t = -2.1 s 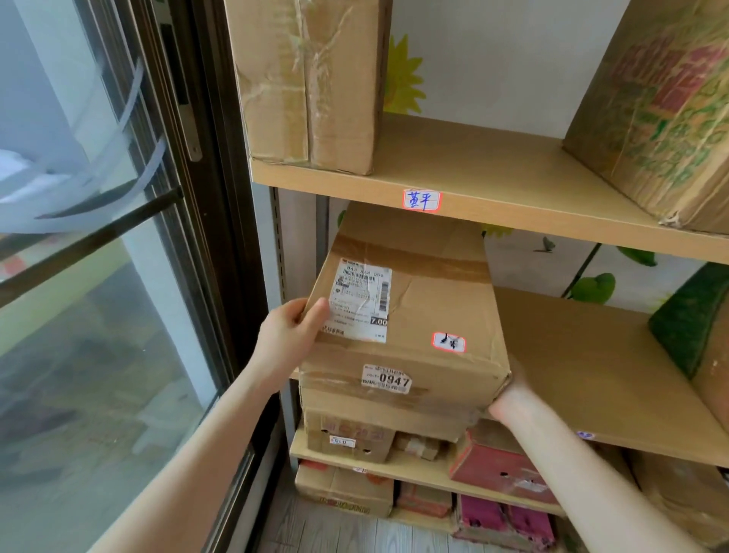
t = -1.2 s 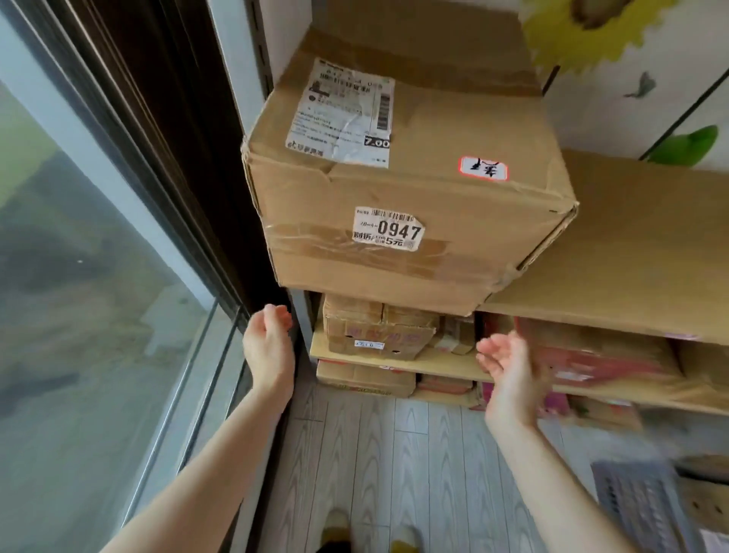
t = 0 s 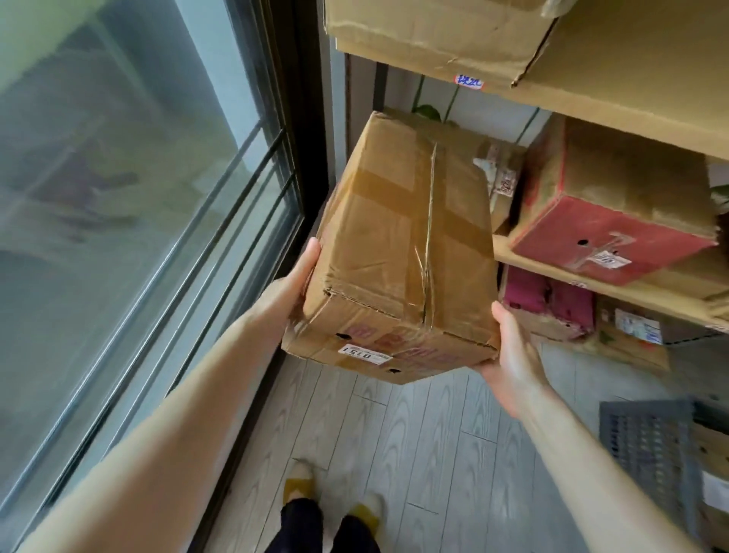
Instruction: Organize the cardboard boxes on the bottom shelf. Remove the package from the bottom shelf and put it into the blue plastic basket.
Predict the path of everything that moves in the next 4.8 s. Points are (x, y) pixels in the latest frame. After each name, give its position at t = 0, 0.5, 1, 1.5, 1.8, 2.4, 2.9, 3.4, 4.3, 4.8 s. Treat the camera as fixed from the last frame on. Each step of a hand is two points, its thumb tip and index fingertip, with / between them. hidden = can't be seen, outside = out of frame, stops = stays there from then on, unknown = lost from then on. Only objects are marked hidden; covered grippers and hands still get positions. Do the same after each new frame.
cardboard box labeled 0151: (399, 257) (350, 260) (341, 284) (329, 293) (336, 310) (386, 186) (391, 157) (391, 151) stops
small taped package: (499, 182) (499, 182) (499, 182) (499, 182) (499, 182) (499, 182) (499, 182) (499, 182) (484, 183) (503, 262)
left hand: (317, 236)/(342, 272) (239, 269)/(264, 306) (218, 259)/(247, 273) (237, 264)/(200, 301) (253, 281)/(249, 314) (358, 178)/(323, 185) (361, 117)/(357, 132) (345, 108)/(358, 123) (470, 196)/(454, 201) (488, 292)/(479, 292)
right hand: (491, 300)/(462, 297) (483, 343)/(473, 298) (440, 340)/(414, 334) (459, 378)/(412, 377) (445, 387)/(411, 378) (445, 220)/(426, 234) (446, 138)/(452, 150) (451, 127)/(453, 139) (497, 210)/(493, 217) (524, 300)/(528, 304)

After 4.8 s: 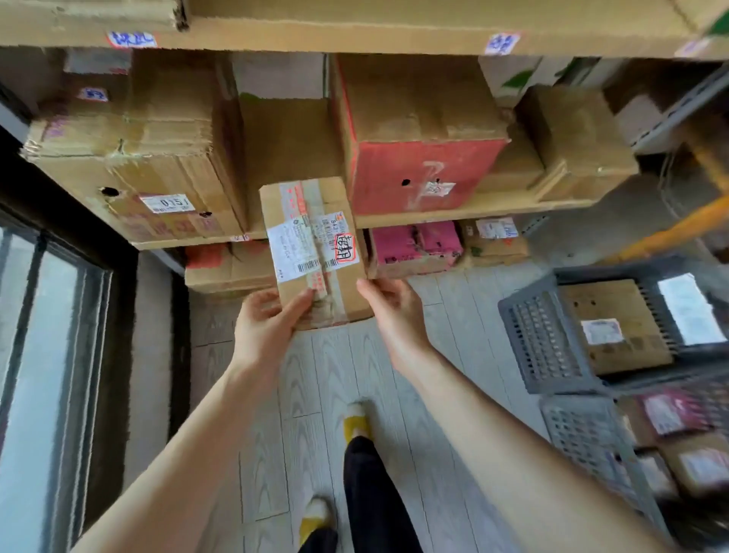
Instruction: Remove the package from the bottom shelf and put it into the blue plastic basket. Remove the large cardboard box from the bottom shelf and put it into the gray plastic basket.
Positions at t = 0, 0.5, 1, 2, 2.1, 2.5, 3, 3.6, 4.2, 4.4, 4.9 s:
small taped package: (316, 251) outside outside outside outside outside outside hidden hidden hidden hidden
large red-sided cardboard box: (419, 137) (419, 137) (419, 137) (419, 137) (419, 137) (419, 137) (419, 137) (419, 137) (419, 137) (419, 137) (403, 168)
left hand: (315, 291)/(310, 293) outside/(681, 450) outside outside outside/(640, 549) outside outside outside (388, 134)/(376, 154) (372, 128)/(365, 144) (352, 139)/(339, 149)
right hand: (356, 283)/(362, 285) outside outside outside outside outside outside outside (527, 131)/(525, 143) (504, 116)/(519, 125) (471, 134)/(480, 147)

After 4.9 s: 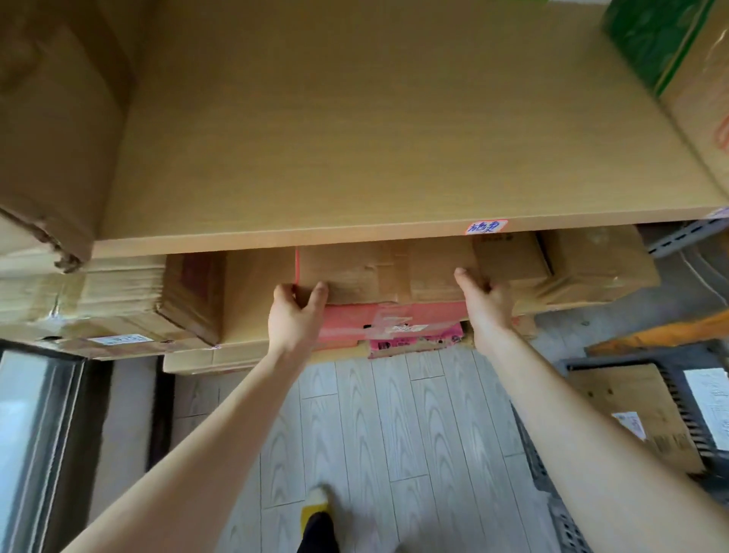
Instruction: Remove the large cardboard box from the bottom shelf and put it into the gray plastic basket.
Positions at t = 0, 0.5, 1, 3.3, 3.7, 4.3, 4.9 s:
large red-sided cardboard box: (385, 291) (340, 340) (352, 346) hidden hidden outside outside
left hand: (321, 281)/(308, 289) (368, 406)/(323, 352) (329, 381)/(251, 378) unknown
right hand: (459, 268)/(470, 276) (455, 364)/(446, 362) (473, 385)/(465, 376) unknown

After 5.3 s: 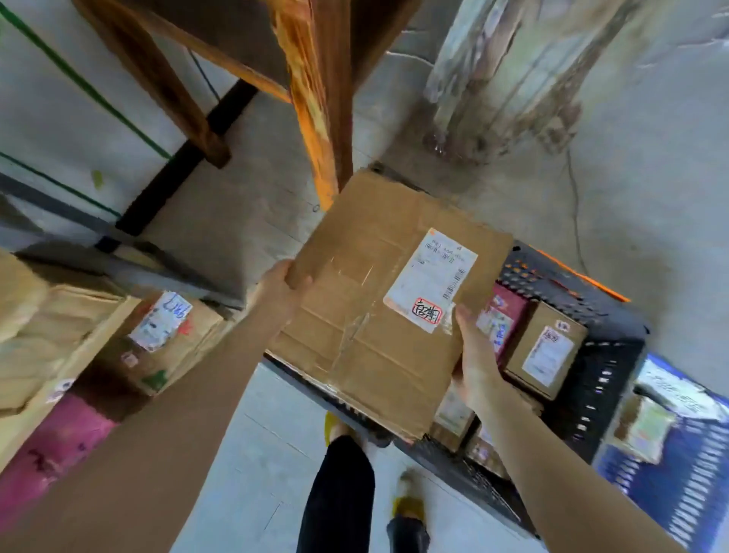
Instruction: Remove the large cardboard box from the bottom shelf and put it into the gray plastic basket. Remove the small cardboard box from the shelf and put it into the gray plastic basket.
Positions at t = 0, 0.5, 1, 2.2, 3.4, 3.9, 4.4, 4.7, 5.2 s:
large red-sided cardboard box: (387, 302) (382, 294) (377, 282) stops
left hand: (307, 274)/(296, 263) (318, 282)/(309, 269) (296, 343)/(295, 356) outside outside outside outside outside outside
right hand: (451, 306)/(437, 313) (427, 312)/(425, 320) (402, 341)/(407, 337) outside outside outside outside outside outside

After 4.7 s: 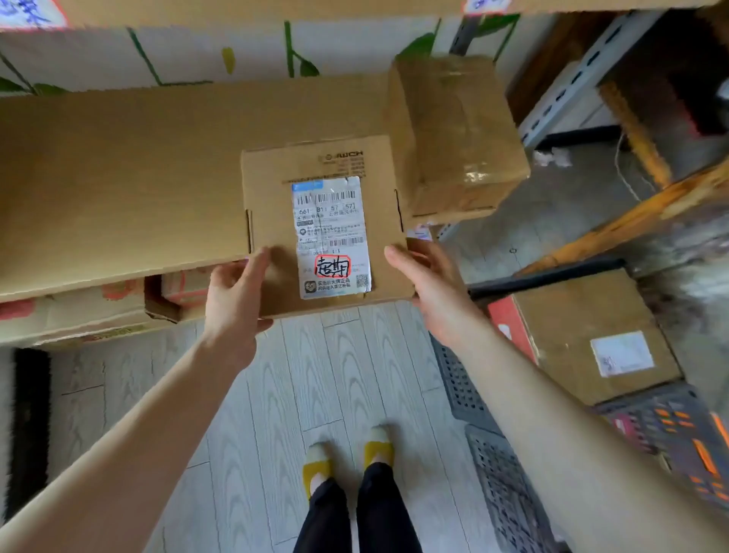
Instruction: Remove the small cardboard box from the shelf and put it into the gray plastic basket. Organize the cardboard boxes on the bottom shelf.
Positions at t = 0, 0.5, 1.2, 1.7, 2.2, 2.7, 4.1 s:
small flat cardboard box: (326, 225) outside outside outside (634, 503) (619, 491) hidden
left hand: (262, 244)/(255, 255) (603, 438)/(570, 419) outside outside/(671, 540) (562, 469)/(544, 455) (554, 460)/(535, 454) (433, 205)/(431, 225)
right hand: (376, 249)/(387, 243) (719, 541)/(699, 516) outside outside (596, 530)/(585, 523) (580, 518)/(568, 506) (554, 206)/(540, 222)

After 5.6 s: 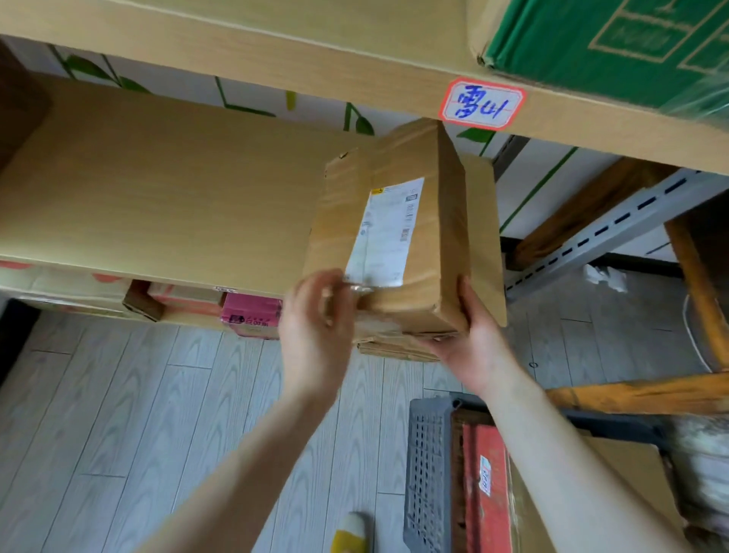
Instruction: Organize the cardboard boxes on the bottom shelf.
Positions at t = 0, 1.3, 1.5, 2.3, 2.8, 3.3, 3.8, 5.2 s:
plain brown taped cardboard box: (390, 234) (460, 227) stops
pink-topped cardboard box: (253, 315) (253, 315) (253, 315) (253, 315) (253, 315) (275, 315) (254, 325) (250, 356)
left hand: (348, 286)/(337, 269) (366, 336)/(369, 352) (365, 336)/(361, 350) (358, 338)/(359, 335) (342, 337)/(346, 328) (237, 300)/(227, 313) (230, 334)/(227, 299) (215, 325)/(224, 314)
right hand: (459, 275)/(424, 276) (447, 353)/(441, 353) (427, 346)/(444, 348) (435, 349)/(436, 349) (406, 329)/(418, 321) (330, 311)/(334, 308) (335, 335)/(330, 332) (298, 333)/(301, 308)

